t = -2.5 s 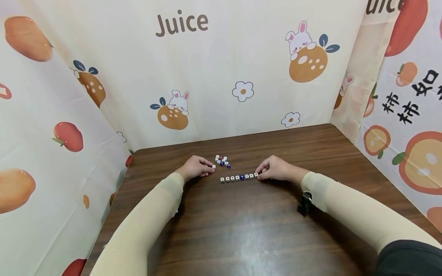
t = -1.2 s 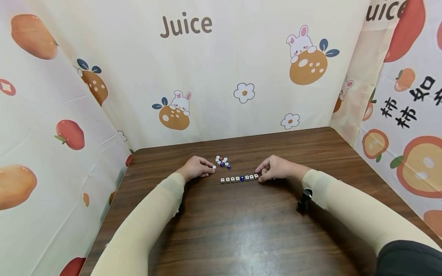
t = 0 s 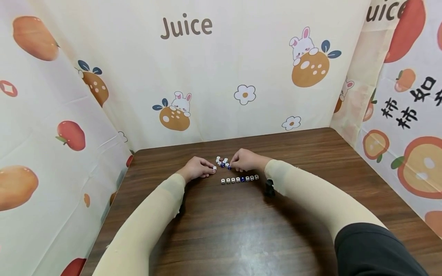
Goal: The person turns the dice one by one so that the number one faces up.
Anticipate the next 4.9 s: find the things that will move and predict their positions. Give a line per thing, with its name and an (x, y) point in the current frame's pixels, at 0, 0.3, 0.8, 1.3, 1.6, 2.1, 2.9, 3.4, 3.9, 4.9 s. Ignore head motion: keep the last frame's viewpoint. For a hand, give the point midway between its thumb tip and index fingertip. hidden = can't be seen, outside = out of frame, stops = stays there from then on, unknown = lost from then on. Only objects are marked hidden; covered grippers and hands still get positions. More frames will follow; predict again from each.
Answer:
blue die: (230, 167) (230, 168) (230, 168) (229, 169) (231, 169) (233, 169) (234, 171) (234, 171) (236, 169) (260, 169)
right hand: (231, 167) (231, 169) (234, 167) (231, 170) (232, 168) (237, 168) (235, 173) (235, 173) (237, 173) (261, 173)

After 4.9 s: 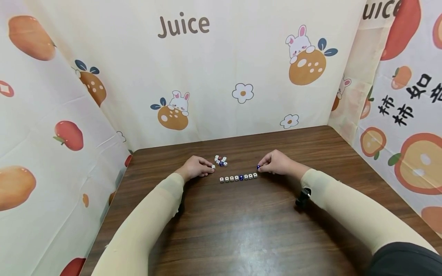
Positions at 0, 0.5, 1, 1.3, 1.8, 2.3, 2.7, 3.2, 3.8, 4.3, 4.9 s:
right hand: (260, 171) (262, 176) (262, 178) (262, 178) (262, 178) (261, 178) (258, 167) (238, 164) (228, 166) stops

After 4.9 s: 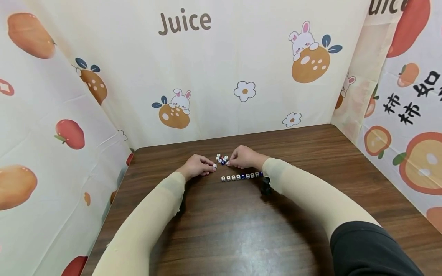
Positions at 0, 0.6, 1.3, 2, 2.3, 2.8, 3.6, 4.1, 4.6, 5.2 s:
white die: (228, 163) (228, 163) (227, 164) (227, 165) (229, 165) (228, 164) (228, 164) (224, 168) (222, 171) (222, 172)
right hand: (230, 167) (228, 165) (226, 167) (227, 168) (231, 168) (230, 169) (229, 169) (225, 172) stops

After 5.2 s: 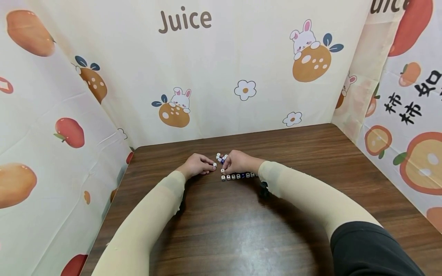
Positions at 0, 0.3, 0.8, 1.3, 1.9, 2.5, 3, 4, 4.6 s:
right hand: (223, 174) (224, 173) (231, 160) (230, 157) (231, 158) (230, 159) (229, 156) (233, 156) (230, 159)

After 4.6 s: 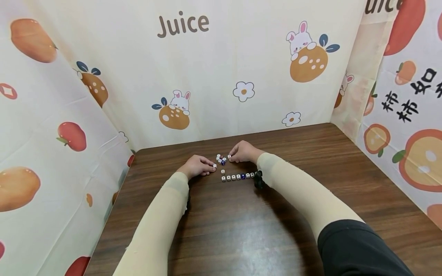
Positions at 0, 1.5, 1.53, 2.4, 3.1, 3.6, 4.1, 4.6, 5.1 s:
white die: (229, 156) (228, 168) (229, 168) (228, 170) stops
right hand: (229, 160) (229, 171) (229, 172) (229, 174) (227, 173) (228, 163) (226, 156) (224, 159) (226, 160)

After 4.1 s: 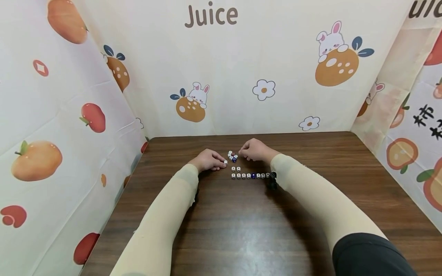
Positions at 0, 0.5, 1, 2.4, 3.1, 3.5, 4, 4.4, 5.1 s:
white die: (235, 156) (235, 157) (236, 157) (237, 159) (238, 158) (238, 159) (238, 159) (238, 159) (244, 159)
right hand: (240, 154) (237, 156) (239, 158) (240, 160) (242, 160) (241, 159) (238, 162) (239, 163) (245, 163)

